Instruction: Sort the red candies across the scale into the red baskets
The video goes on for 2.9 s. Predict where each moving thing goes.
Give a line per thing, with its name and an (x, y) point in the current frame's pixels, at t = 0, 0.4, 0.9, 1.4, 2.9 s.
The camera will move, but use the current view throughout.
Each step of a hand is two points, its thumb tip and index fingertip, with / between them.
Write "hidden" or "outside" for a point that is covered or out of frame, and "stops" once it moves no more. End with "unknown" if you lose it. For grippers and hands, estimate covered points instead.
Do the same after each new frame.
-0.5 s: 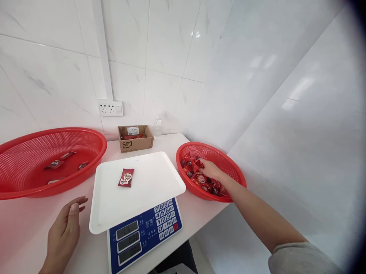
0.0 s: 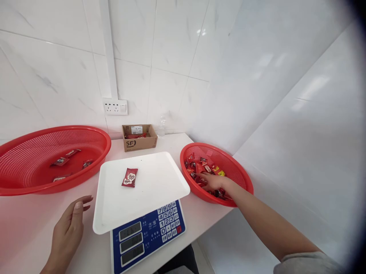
red and gold patterned candy packet: hidden hidden (207, 167) (148, 185) (148, 185)
small dark red candy: hidden hidden hidden (161, 172) (133, 191)
right hand: (201, 189)/(196, 175) (197, 182)/(196, 178) (207, 160)/(203, 161) (156, 169)/(151, 169) (163, 179)/(157, 168)

